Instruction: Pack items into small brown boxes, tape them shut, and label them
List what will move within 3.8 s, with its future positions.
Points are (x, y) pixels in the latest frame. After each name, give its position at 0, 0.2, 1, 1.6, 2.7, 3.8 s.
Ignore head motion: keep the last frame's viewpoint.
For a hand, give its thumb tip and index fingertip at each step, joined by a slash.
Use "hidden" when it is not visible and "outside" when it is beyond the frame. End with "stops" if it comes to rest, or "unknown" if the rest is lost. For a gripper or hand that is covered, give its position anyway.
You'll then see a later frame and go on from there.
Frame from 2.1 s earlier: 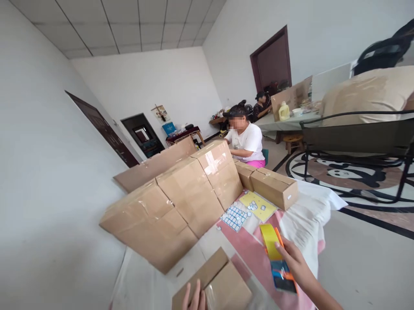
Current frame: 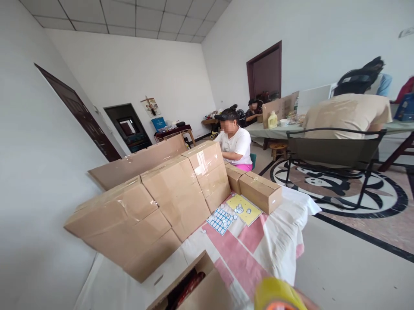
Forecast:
small brown cardboard box: (191, 291) (191, 291) (191, 291) (191, 291) (191, 291) (171, 298)
tape dispenser with yellow roll: (279, 299) hidden hidden (256, 236) stops
strip of clear tape: hidden hidden hidden outside outside (182, 290)

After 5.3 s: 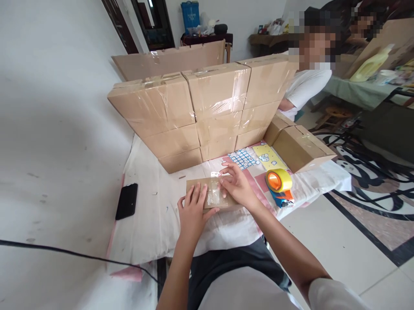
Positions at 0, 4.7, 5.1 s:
right hand: (220, 180)/(223, 166) (218, 180)/(209, 165) (218, 178)/(208, 164)

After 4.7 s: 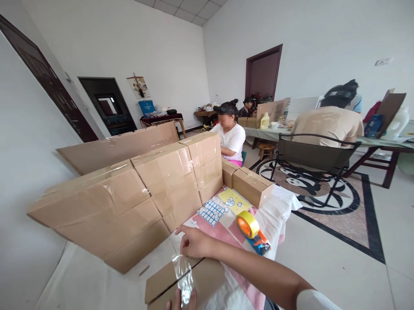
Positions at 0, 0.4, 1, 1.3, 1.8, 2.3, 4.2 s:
small brown cardboard box: (184, 282) (184, 290) (188, 279) (189, 278) (189, 276) (189, 282) (183, 287)
strip of clear tape: (184, 277) (185, 279) (184, 272) (184, 272) (185, 275) (186, 280) (186, 287)
right hand: (185, 254)/(173, 238) (186, 251)/(171, 237) (183, 249)/(174, 235) (183, 249)/(173, 236) (184, 245)/(176, 240) (194, 230)/(194, 227) (231, 198)/(232, 200)

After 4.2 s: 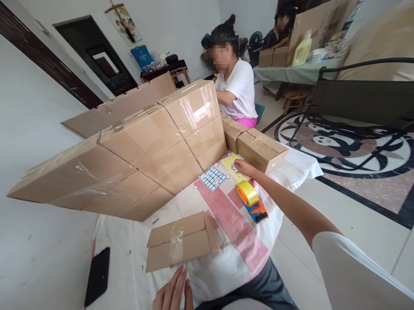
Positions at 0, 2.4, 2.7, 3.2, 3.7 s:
small blue-edged white label: hidden (242, 165) (242, 162) (242, 171) (241, 186)
right hand: (234, 166)/(235, 167) (242, 169)/(242, 164) (241, 167)/(243, 163) (241, 171)/(241, 163) (239, 187)/(243, 186)

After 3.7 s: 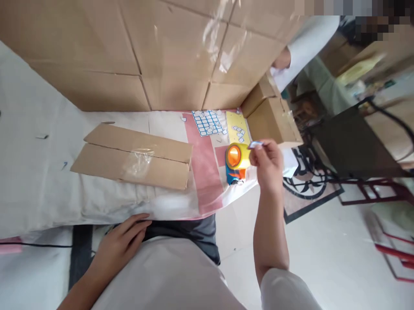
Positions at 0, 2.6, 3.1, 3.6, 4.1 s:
strip of clear tape: (139, 163) (139, 156) (140, 156) (141, 154) (143, 154)
small blue-edged white label: (255, 145) (189, 171) (191, 173) (192, 172) (191, 169)
left hand: (141, 232)/(150, 225) (110, 167)/(101, 161) (112, 169)/(95, 162) (112, 168)/(95, 161) (105, 165)/(90, 162)
right hand: (254, 144)/(254, 146) (188, 190)/(186, 170) (190, 173)/(188, 171) (191, 172)/(188, 168) (190, 182)/(183, 175)

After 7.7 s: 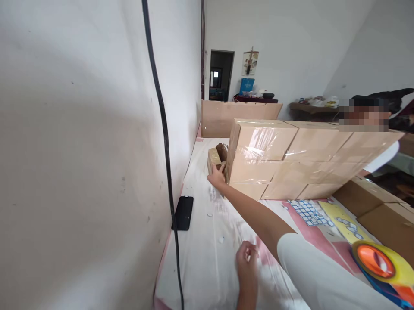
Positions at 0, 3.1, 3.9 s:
small brown cardboard box: (217, 161) hidden (327, 262)
green and white packet: hidden (346, 301) (378, 251)
right hand: (210, 177)/(214, 163) (336, 283)/(331, 292) (383, 257)/(372, 250)

